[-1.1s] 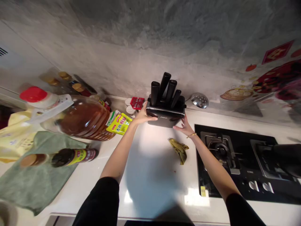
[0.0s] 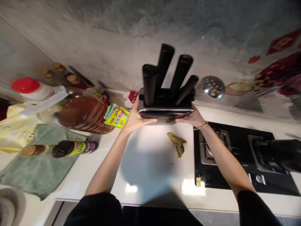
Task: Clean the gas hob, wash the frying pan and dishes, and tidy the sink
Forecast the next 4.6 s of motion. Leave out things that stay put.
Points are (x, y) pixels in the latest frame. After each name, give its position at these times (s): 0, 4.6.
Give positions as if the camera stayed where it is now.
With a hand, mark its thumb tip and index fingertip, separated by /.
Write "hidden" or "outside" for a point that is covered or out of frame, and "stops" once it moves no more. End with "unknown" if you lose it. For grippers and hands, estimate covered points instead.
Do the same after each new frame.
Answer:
black knife block with knives and skimmer: (166, 104) (140, 135)
small yellow rag: (177, 144) (165, 142)
left hand: (158, 121)/(145, 98) (131, 156)/(113, 135)
right hand: (178, 121)/(180, 101) (160, 146)/(158, 142)

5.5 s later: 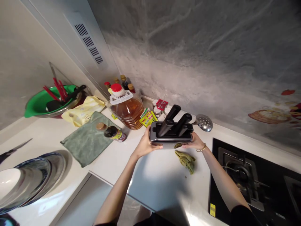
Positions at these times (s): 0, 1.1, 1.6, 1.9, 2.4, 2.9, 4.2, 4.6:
black knife block with knives and skimmer: (172, 133) (192, 114) stops
left hand: (163, 147)/(152, 124) (184, 120)/(183, 103) (185, 120)/(183, 103) (184, 121)/(182, 104) (158, 134)/(159, 131) (148, 138)/(150, 135) unknown
right hand: (182, 147)/(181, 131) (201, 125)/(205, 112) (201, 125)/(205, 111) (200, 126)/(205, 112) (165, 118)/(162, 113) (161, 109)/(161, 107) unknown

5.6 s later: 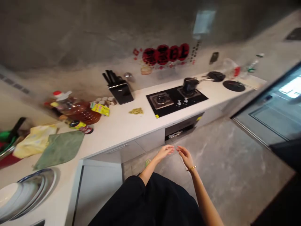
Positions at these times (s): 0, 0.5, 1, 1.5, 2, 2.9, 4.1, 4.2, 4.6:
small yellow rag: (136, 112) (136, 112) (142, 101) (139, 105) (123, 118) (113, 111) (132, 111) (141, 107) (126, 116)
yellow seasoning pouches: (101, 109) (101, 109) (101, 109) (101, 109) (100, 109) (90, 128) (96, 114) stops
left hand: (174, 148)/(174, 148) (131, 119)/(132, 119) (126, 122)/(129, 124) (117, 118)/(119, 121) (99, 110)/(98, 111) (88, 133)/(88, 132) unknown
right hand: (179, 151)/(177, 147) (140, 115)/(137, 112) (141, 101)/(139, 99) (137, 106)/(135, 104) (124, 115)/(120, 114) (112, 112)/(111, 109) (131, 110)/(129, 107) (138, 106)/(138, 104) (129, 115)/(125, 113)

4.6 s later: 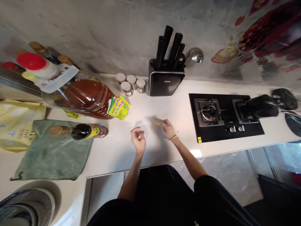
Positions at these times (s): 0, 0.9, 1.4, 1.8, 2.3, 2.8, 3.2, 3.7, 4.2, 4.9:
small yellow rag: (160, 122) (205, 143) (170, 144) (164, 140) (150, 143) (155, 130) (126, 146) (118, 159) (116, 140) (116, 146)
dark sauce bottle with yellow label: (86, 132) (86, 132) (86, 132) (86, 132) (86, 132) (86, 132) (86, 132) (86, 132) (90, 130) (64, 115)
left hand: (140, 132)/(138, 129) (155, 133)/(155, 133) (170, 136)/(169, 135) (171, 153)/(170, 152) (126, 184)/(127, 182) (88, 189)/(91, 185) (77, 194)/(81, 191) (87, 183)/(91, 179) (96, 135)/(79, 128) (74, 120)/(53, 117)
right hand: (166, 126)/(160, 119) (205, 147)/(207, 141) (173, 145)/(172, 135) (163, 148)/(162, 138) (148, 148)/(149, 137) (155, 129)/(157, 121) (124, 147)/(122, 135) (123, 155)/(116, 156) (119, 139)/(112, 132) (120, 146)/(111, 140)

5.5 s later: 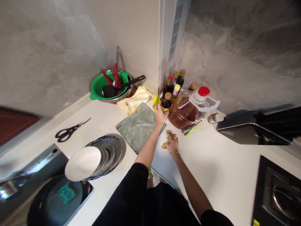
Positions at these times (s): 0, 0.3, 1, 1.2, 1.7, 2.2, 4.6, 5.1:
small yellow rag: (167, 139) (173, 148) (175, 151) (166, 151) (149, 157) (132, 163) outside outside
grey-green cloth: (139, 127) (139, 127) (138, 123) (138, 122) (138, 124) (132, 139) stops
chrome faucet handle: (11, 190) (11, 190) (11, 190) (11, 190) (11, 190) (11, 190) (11, 190) (19, 187)
left hand: (168, 111)/(163, 101) (159, 125)/(159, 120) (146, 132)/(145, 132) (139, 127)/(139, 127) (145, 134)/(145, 130) (101, 195)/(106, 189) outside outside
right hand: (170, 142)/(167, 133) (176, 150)/(171, 141) (165, 162)/(174, 148) (159, 154)/(164, 146) unknown

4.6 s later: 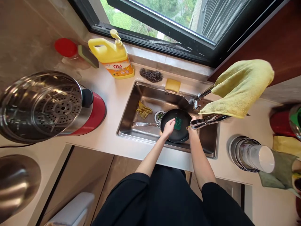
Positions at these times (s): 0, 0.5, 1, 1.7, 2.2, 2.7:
green scouring sponge: (178, 124) (178, 124) (178, 124) (165, 130) (164, 129) (164, 127)
left hand: (175, 121)/(176, 119) (182, 120)/(187, 121) (176, 120)/(180, 121) (152, 127)/(151, 125) (155, 127)/(150, 126) unknown

